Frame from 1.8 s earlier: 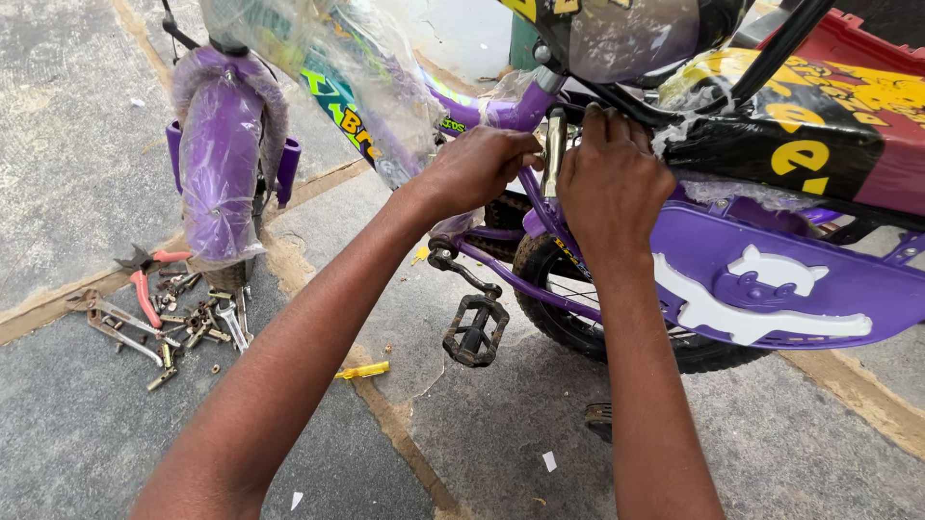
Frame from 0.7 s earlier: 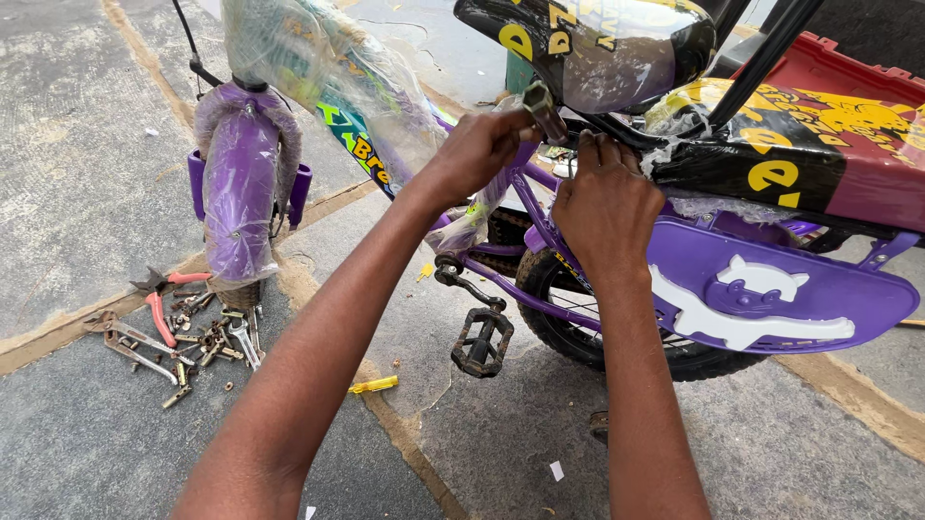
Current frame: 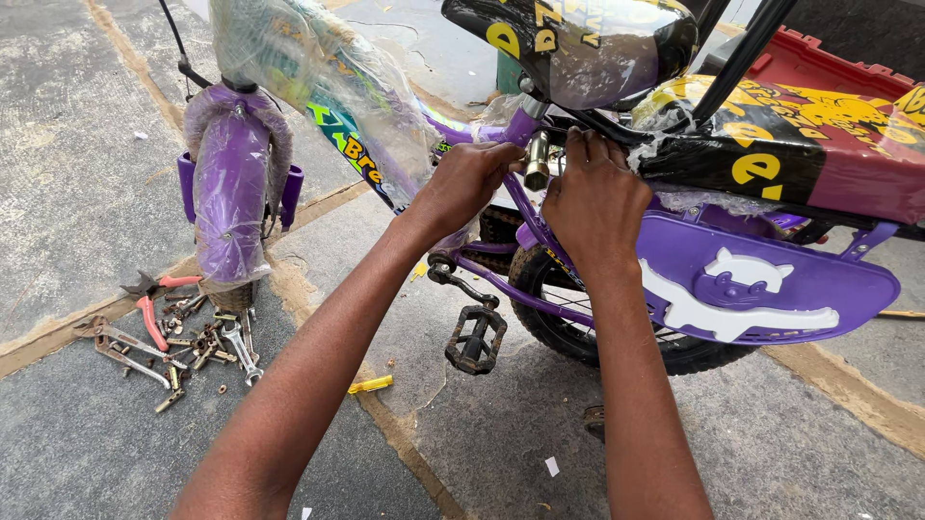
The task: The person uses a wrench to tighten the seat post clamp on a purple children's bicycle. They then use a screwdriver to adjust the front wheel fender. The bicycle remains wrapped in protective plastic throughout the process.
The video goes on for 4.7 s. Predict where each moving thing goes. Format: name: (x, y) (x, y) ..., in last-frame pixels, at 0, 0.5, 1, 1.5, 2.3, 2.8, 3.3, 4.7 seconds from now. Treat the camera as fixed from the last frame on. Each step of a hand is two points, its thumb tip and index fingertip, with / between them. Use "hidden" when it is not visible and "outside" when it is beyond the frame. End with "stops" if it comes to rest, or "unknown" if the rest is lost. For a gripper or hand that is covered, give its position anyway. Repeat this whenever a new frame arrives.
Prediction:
left hand: (512, 165)/(525, 153) (510, 165)/(526, 150) (527, 171)/(532, 157) (524, 171)/(531, 155) (513, 171)/(519, 149) (503, 175)/(518, 146) (483, 160)/(487, 123) (464, 159)/(489, 123)
right hand: (564, 180)/(580, 130) (570, 181)/(583, 131) (566, 182)/(583, 132) (548, 170)/(572, 129) (532, 174)/(549, 124) (507, 172)/(536, 131) (508, 168)/(545, 133) (513, 176)/(565, 164)

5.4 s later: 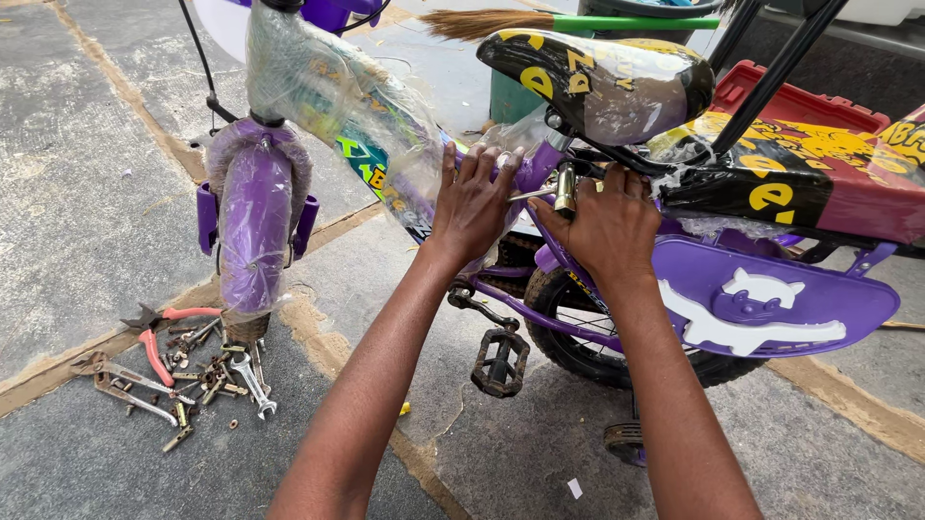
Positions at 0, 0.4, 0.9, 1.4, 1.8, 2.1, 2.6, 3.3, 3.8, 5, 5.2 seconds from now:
left hand: (515, 193)/(517, 147) (531, 202)/(517, 149) (533, 212)/(513, 149) (507, 183)/(525, 146) (514, 181)/(513, 156) (516, 186)/(517, 151) (516, 181)/(522, 156) (500, 227)/(521, 144) (495, 223)/(520, 143) (542, 200)/(515, 147) (541, 196)/(516, 146)
right hand: (530, 202)/(592, 185) (534, 202)/(598, 196) (537, 189)/(596, 190) (540, 188)/(591, 180) (545, 190)/(593, 181) (539, 210)/(601, 193) (532, 195)/(591, 189) (543, 187)/(598, 192) (535, 194)/(593, 191) (538, 205)/(601, 195) (542, 200)/(601, 198)

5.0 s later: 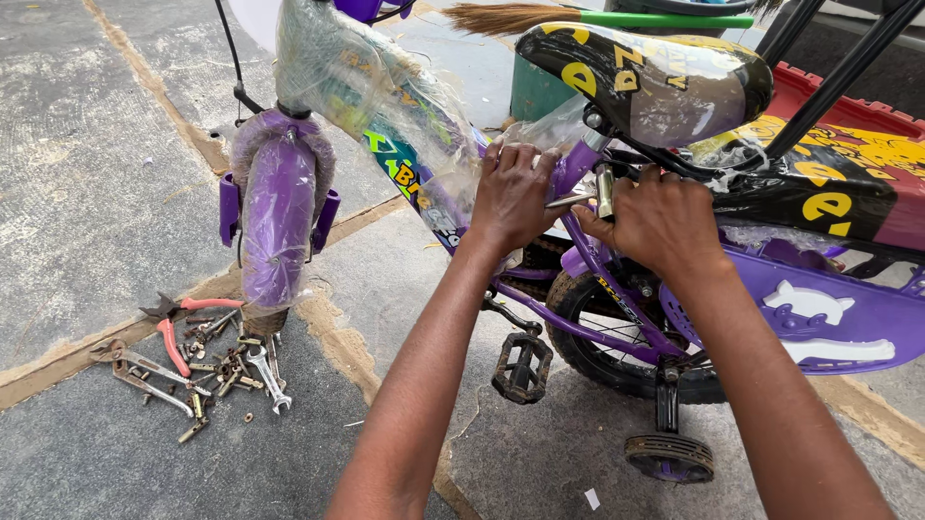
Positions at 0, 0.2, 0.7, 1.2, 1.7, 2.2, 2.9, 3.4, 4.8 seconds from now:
metal T-handle socket wrench: (597, 194) (599, 190) (594, 185) (587, 186) (595, 196) (589, 206) (382, 325) (256, 430) (186, 459)
small yellow screwdriver: (356, 423) (356, 423) (356, 423) (356, 423) (356, 423) (356, 423) (356, 423) (371, 434) (175, 282)
left hand: (575, 206)/(549, 150) (574, 202)/(551, 150) (574, 181)/(548, 148) (578, 174)/(553, 157) (585, 197)/(549, 152) (546, 183)/(549, 153) (374, 341)/(361, 340) (242, 444)/(247, 438) (248, 272)/(265, 235)
right hand: (573, 211)/(638, 204) (577, 207)/(638, 207) (574, 203)/(630, 191) (570, 189)/(616, 202) (579, 210)/(624, 206) (579, 213)/(596, 233) (393, 338)/(404, 339) (354, 452)/(352, 425) (296, 278)/(282, 268)

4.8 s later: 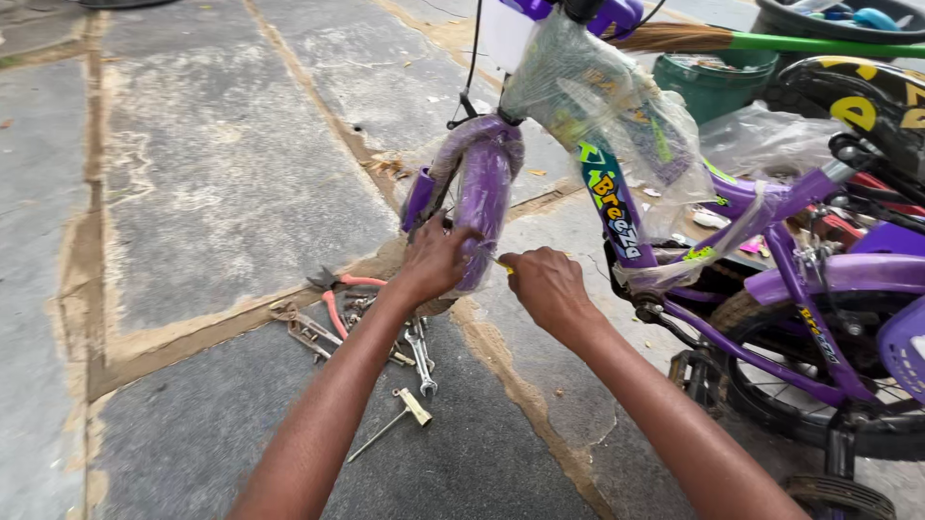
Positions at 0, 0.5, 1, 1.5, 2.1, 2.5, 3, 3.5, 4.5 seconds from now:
small yellow screwdriver: (506, 266) (464, 259) (460, 264) (457, 262) (461, 268) (466, 265) (463, 262) (465, 268) (469, 268)
right hand: (521, 274)/(504, 263) (501, 278)/(485, 266) (504, 287)/(485, 266) (499, 286)/(490, 275) (486, 278)/(485, 268) (505, 280)/(496, 273) (499, 281)/(496, 278) (497, 285)/(490, 268) (498, 286)/(496, 276)

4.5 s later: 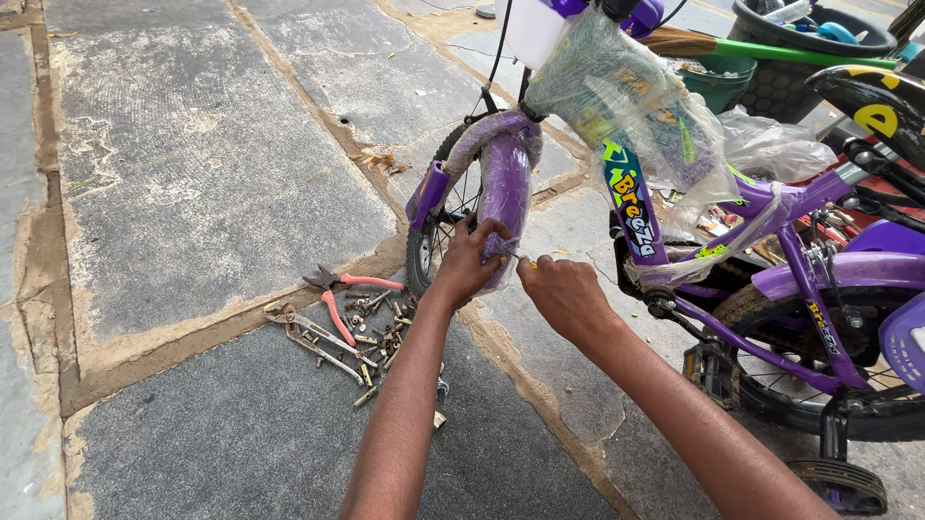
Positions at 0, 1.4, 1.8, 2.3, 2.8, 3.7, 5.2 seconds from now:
small yellow screwdriver: (529, 263) (525, 258) (528, 264) (517, 254) (524, 258) (518, 250) (512, 249)
right hand: (540, 279)/(536, 269) (537, 275)/(533, 264) (543, 277)/(536, 269) (540, 270)/(529, 264) (534, 271)/(531, 261) (530, 263)/(524, 252) (529, 269)/(526, 264)

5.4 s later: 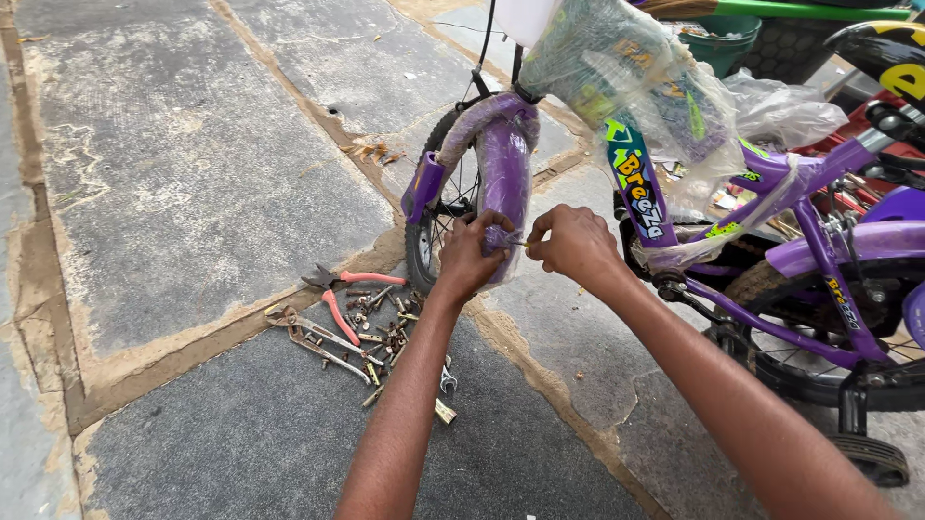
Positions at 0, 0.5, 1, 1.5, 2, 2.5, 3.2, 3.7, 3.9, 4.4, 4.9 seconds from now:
small yellow screwdriver: (530, 244) (536, 253) (541, 257) (526, 247) (522, 240) (551, 252) (537, 254) stops
left hand: (507, 259)/(508, 228) (508, 258)/(509, 224) (514, 253)/(500, 221) (516, 254)/(505, 221) (521, 254)/(509, 223) (520, 257)/(510, 222) (520, 258)/(508, 224) (512, 251)/(514, 233) (510, 249)/(512, 229) (510, 249)/(486, 199) (512, 246)/(476, 191)
right hand: (533, 256)/(537, 247) (546, 263)/(546, 257) (543, 265)/(538, 250) (551, 259)/(536, 248) (539, 260)/(536, 255) (550, 264)/(546, 248) (557, 267)/(543, 251) (560, 272)/(542, 254) (555, 270)/(543, 256) (549, 262)/(542, 252) (546, 263)/(539, 253)

